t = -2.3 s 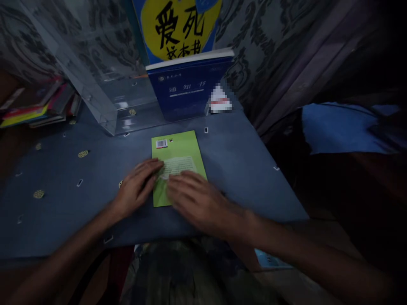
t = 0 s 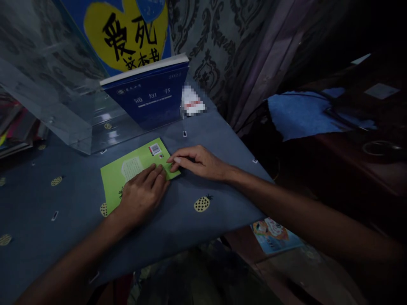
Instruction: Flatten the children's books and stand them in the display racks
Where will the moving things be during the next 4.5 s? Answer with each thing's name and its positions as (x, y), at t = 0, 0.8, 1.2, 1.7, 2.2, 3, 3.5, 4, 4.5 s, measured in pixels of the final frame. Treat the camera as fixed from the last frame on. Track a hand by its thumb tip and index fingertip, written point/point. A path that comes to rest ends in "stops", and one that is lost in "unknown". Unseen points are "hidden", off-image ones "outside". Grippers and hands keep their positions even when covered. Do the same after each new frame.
green-backed book with a girl on the cover: (139, 174) (139, 174) (139, 174) (138, 175) (136, 173) (147, 175) (147, 170) stops
left hand: (167, 179)/(168, 174) (165, 178)/(167, 174) (165, 178)/(167, 175) (168, 181)/(167, 174) (159, 192)/(164, 174) (132, 188)/(128, 182) (165, 205)/(163, 192) (163, 201)/(168, 194) (161, 200)/(165, 194)
right hand: (171, 159)/(166, 166) (174, 162)/(166, 165) (175, 161)/(168, 165) (176, 173)/(179, 181) (171, 181)/(170, 180) (171, 143)/(162, 147) (171, 147)/(159, 147) (180, 184)/(163, 185) (181, 184)/(164, 187)

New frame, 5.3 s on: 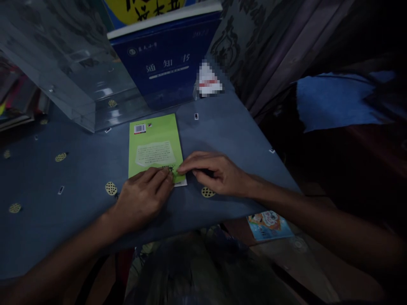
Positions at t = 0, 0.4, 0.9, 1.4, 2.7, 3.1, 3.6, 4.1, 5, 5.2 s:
green-backed book with a girl on the cover: (156, 150) (155, 151) (154, 151) (155, 155) (150, 156) (151, 157) (156, 155) (163, 179) (181, 250) (160, 165)
left hand: (169, 182)/(173, 177) (171, 183)/(173, 176) (174, 174)/(180, 161) (175, 131)/(178, 119) (138, 207)/(156, 195) (131, 152)/(139, 139) (133, 137)/(139, 125) (135, 161)/(142, 145) (138, 239)/(146, 203) (129, 200)/(134, 205)
right hand: (194, 171)/(176, 176) (199, 183)/(179, 189) (191, 191)/(184, 194) (194, 192)/(184, 193) (192, 189)/(173, 188) (185, 187)/(169, 184) (165, 141)/(160, 125) (172, 168)/(165, 147) (206, 225)/(184, 212) (191, 186)/(201, 196)

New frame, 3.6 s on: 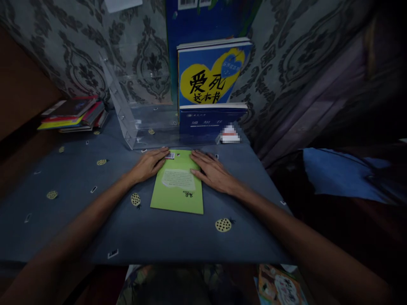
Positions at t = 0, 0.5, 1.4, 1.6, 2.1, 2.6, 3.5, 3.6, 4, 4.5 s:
green-backed book with a girl on the cover: (179, 180) (182, 202) (195, 273) (191, 189) stops
left hand: (165, 160)/(171, 152) (164, 180)/(170, 168) (155, 252)/(170, 218) (161, 211)/(158, 218) (169, 198)/(162, 193) (167, 175)/(172, 167) (175, 173)/(180, 165) (183, 175)/(190, 166) (198, 210)/(215, 204) (199, 228)/(216, 228)
right hand: (190, 170)/(187, 156) (193, 195)/(189, 175) (221, 255)/(202, 236) (216, 212)/(220, 225) (202, 190)/(215, 200) (162, 184)/(163, 162) (205, 167)/(196, 156) (206, 166)/(197, 155) (205, 168)/(195, 156) (199, 175)/(194, 161)

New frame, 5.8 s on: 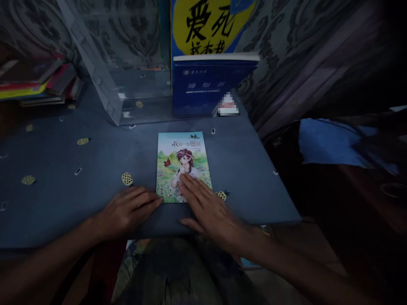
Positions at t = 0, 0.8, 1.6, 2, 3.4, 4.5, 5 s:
green-backed book with a girl on the cover: (184, 166) (184, 168) (185, 158) (203, 146) (219, 9) (206, 58) (203, 75)
left hand: (152, 207)/(164, 203) (166, 161)/(165, 147) (174, 144)/(172, 140) (189, 128)/(185, 125) (181, 27)/outside (174, 67)/(174, 62) (173, 80)/(172, 72)
right hand: (179, 216)/(176, 181) (182, 151)/(188, 134) (200, 139)/(206, 123) (225, 121)/(223, 129) outside unknown

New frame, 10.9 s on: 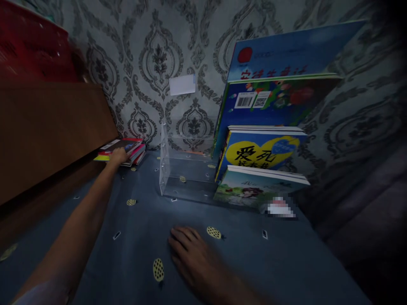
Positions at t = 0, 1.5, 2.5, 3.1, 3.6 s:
dark brown glossy book: hidden (128, 201) (145, 248) (217, 291) (223, 296)
right hand: (173, 255)/(166, 243) (173, 255)/(165, 243) (198, 256)/(188, 244) (235, 241)/(225, 228) (214, 254)/(198, 235)

